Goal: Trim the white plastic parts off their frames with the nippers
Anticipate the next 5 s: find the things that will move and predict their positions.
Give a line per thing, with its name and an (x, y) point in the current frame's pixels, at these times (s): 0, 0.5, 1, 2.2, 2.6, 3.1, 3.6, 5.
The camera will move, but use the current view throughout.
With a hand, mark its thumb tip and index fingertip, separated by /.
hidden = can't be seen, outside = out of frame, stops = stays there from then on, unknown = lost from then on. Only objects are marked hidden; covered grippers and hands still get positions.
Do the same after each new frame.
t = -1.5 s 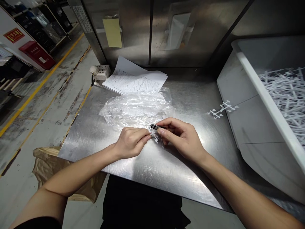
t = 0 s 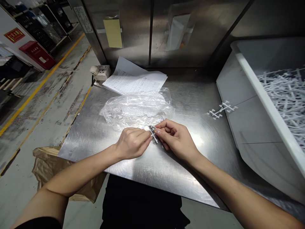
small metal nippers: (153, 129) (159, 122) (158, 126) (156, 126) (156, 127) (155, 130) (153, 129) (164, 119)
white plastic frame with parts: (153, 135) (151, 131) (148, 128) stops
left hand: (151, 136)/(148, 140) (147, 132)/(145, 137) (144, 127)/(144, 134) (145, 128)/(145, 136) (144, 127)/(144, 134) (143, 126)/(142, 134) (143, 126)/(142, 132) (143, 130)/(149, 131)
right hand: (153, 127)/(156, 131) (160, 123)/(161, 124) (159, 126)/(157, 124) (157, 127)/(156, 127) (157, 127)/(157, 128) (156, 131)/(154, 129) (154, 129)/(153, 129) (166, 122)/(166, 120)

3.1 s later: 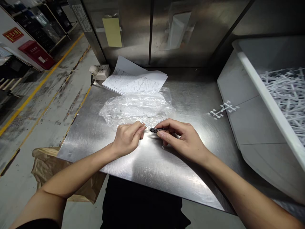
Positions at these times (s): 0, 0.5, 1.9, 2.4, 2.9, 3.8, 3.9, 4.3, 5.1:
small metal nippers: (155, 130) (153, 130) (164, 119) (166, 125) (163, 122) (160, 115) (161, 116) (164, 117) (165, 114)
white plastic frame with parts: (147, 128) (146, 128) (147, 129) (34, 167) hidden hidden hidden hidden hidden
left hand: (143, 127)/(142, 135) (143, 127)/(142, 133) (143, 131)/(149, 132) (34, 173)/(41, 164) (37, 170)/(40, 159) unknown
right hand: (156, 132)/(155, 130) (155, 130)/(153, 130) (166, 123)/(166, 121) (160, 134)/(160, 129) (165, 125)/(164, 121) (158, 119)/(160, 113) (156, 119)/(159, 113) (158, 119)/(161, 116) (165, 120)/(165, 115)

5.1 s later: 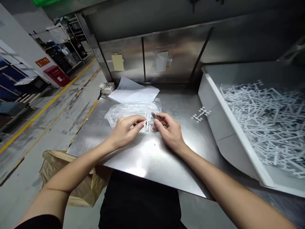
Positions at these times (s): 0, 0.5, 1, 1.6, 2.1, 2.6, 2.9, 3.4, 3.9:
small metal nippers: (154, 116) (151, 123) (147, 126) (147, 127) (147, 128) (146, 128) (145, 129) (146, 128) (148, 125)
white plastic frame with parts: (148, 123) (144, 129) (146, 133) (147, 134) (147, 134) (147, 135) (147, 136) (147, 135) (147, 132)
left hand: (144, 123)/(147, 124) (142, 129)/(141, 133) (142, 132)/(145, 134) (143, 133)/(145, 136) (144, 133)/(145, 136) (144, 133)/(144, 136) (143, 133)/(144, 137) (143, 133)/(143, 138) (142, 132)/(145, 133)
right hand: (154, 120)/(155, 117) (153, 125)/(151, 123) (150, 128)/(147, 126) (150, 128)/(147, 127) (149, 127)/(148, 130) (149, 129)/(147, 129) (147, 129)/(145, 129) (147, 129)/(145, 131) (149, 124)/(149, 129)

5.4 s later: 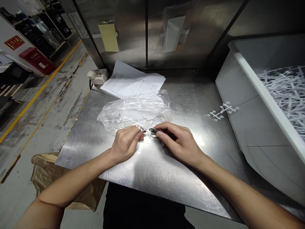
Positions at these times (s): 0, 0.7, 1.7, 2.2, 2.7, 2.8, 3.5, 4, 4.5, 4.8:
white plastic frame with parts: (145, 132) (149, 133) (153, 140) (153, 140) (154, 139) (154, 140) (154, 141) (154, 140) (153, 138) (152, 137)
left hand: (140, 132)/(142, 140) (143, 134)/(142, 141) (146, 140)/(146, 146) (146, 141)/(146, 148) (148, 141)/(145, 148) (148, 141)/(145, 147) (149, 140)/(148, 145) (151, 141)/(149, 144) (148, 137)/(146, 140) (147, 137)/(146, 141)

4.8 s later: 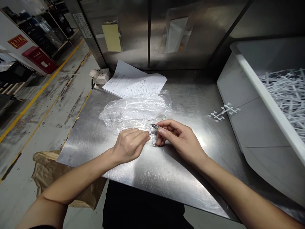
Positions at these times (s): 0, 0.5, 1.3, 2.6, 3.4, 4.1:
small metal nippers: (155, 127) (157, 127) (157, 130) (153, 135) (152, 134) (155, 129)
white plastic frame with parts: (153, 136) (149, 134) (147, 131) stops
left hand: (148, 136)/(147, 140) (145, 134)/(148, 136) (144, 132)/(145, 138) (144, 131)/(142, 140) (144, 131)/(142, 140) (146, 132)/(148, 132)
right hand: (157, 128)/(155, 126) (158, 130)/(156, 126) (158, 131)/(155, 129) (155, 136)/(153, 134) (154, 135)/(153, 136) (157, 131)/(156, 130)

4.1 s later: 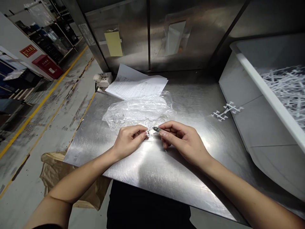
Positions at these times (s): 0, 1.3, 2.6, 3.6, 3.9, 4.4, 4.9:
small metal nippers: (157, 129) (155, 136) (154, 135) (157, 132) (154, 134) (102, 139) (81, 225)
right hand: (158, 131)/(157, 130) (158, 139)/(155, 135) (154, 135)/(157, 138) (160, 134)/(160, 134) (154, 136)/(156, 134) (100, 143)/(106, 140) outside/(83, 222)

